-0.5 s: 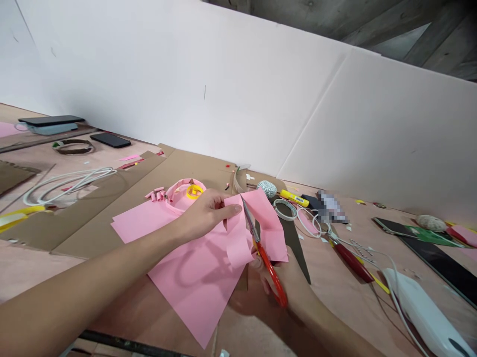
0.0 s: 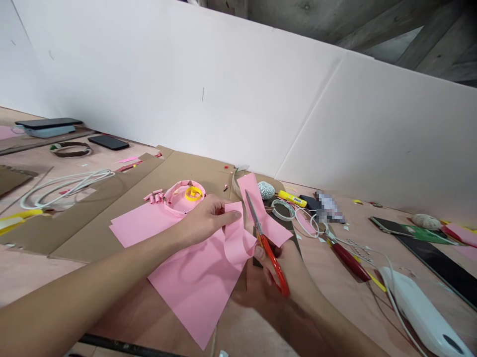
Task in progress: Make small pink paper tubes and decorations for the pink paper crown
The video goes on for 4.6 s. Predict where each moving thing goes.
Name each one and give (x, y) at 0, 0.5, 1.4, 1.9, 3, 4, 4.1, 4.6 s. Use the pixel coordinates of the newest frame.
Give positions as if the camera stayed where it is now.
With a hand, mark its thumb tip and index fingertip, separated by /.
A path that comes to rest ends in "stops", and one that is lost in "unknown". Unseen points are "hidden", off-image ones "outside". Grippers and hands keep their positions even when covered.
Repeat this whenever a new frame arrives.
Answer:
long pink paper strip: (236, 236) (231, 250) (237, 239) (261, 223) (246, 234) (236, 217) (235, 218) (239, 239)
left hand: (242, 214)/(224, 227) (234, 199)/(209, 211) (233, 188)/(222, 204) (254, 220)/(245, 234) (248, 215)/(243, 213) (241, 203)/(227, 213) (241, 202)/(224, 213) (245, 207)/(229, 220)

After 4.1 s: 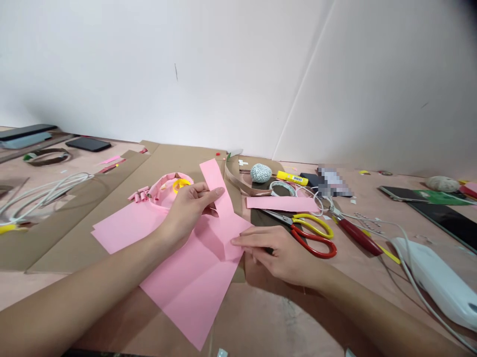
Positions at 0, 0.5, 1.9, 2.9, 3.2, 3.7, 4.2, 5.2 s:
long pink paper strip: (223, 208) (227, 231) (238, 281) (244, 280) (244, 274) (239, 258) (229, 262) (229, 272)
left hand: (227, 190)/(209, 204) (231, 194)/(215, 212) (242, 224)/(243, 228) (243, 218)/(243, 224) (245, 217)/(243, 224) (238, 204)/(232, 210) (236, 206)/(232, 210) (243, 216)/(244, 219)
right hand: (248, 245)/(229, 244) (253, 229)/(244, 230) (243, 228)/(242, 237) (247, 221)/(242, 225) (250, 217)/(245, 221) (302, 171)/(296, 178) (268, 224)/(267, 229) (256, 217)/(260, 232)

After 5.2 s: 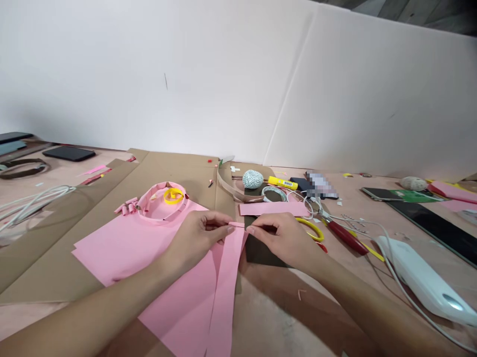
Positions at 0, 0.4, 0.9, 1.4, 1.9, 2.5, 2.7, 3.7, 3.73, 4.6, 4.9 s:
long pink paper strip: (226, 286) (228, 286) (230, 290) (230, 292) (231, 293) (230, 294) stops
left hand: (237, 226)/(238, 228) (238, 224)/(240, 230) (239, 227)/(241, 236) (240, 227)/(241, 235) (240, 228)/(241, 236) (240, 228)/(242, 234) (241, 226)/(241, 232) (238, 232)/(244, 238) (238, 231)/(243, 238) (239, 230)/(244, 239) (240, 229)/(245, 234)
right hand: (250, 226)/(255, 241) (252, 228)/(238, 227) (250, 228)/(243, 238) (252, 228)/(253, 242) (251, 229)/(244, 237) (251, 232)/(238, 234) stops

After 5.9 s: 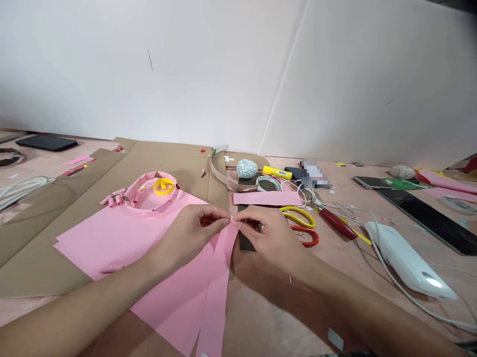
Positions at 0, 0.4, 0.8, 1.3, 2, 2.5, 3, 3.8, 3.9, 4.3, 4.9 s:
long pink paper strip: (218, 284) (218, 283) (219, 273) (216, 274) (195, 299) stops
white tape roll: (268, 183) (268, 183) (268, 183) (268, 183) (261, 181) (276, 164) (234, 230) (237, 210) (236, 211) (232, 212) (244, 209)
left hand: (230, 219)/(235, 222) (229, 219)/(236, 223) (218, 206)/(221, 211) (212, 207)/(218, 211) (197, 200)/(207, 201) (210, 205)/(220, 205) (225, 216)/(230, 217) (227, 220)/(238, 219) (227, 219)/(234, 222) (226, 215)/(230, 221) (235, 216)/(234, 212)
right hand: (239, 221)/(229, 225) (239, 221)/(225, 224) (247, 214)/(237, 219) (255, 203)/(249, 206) (254, 181)/(255, 179) (282, 156)/(278, 164) (252, 237)/(237, 237) (230, 228)/(225, 232) (228, 228)/(224, 232) (234, 220)/(227, 231) (235, 224)/(241, 239)

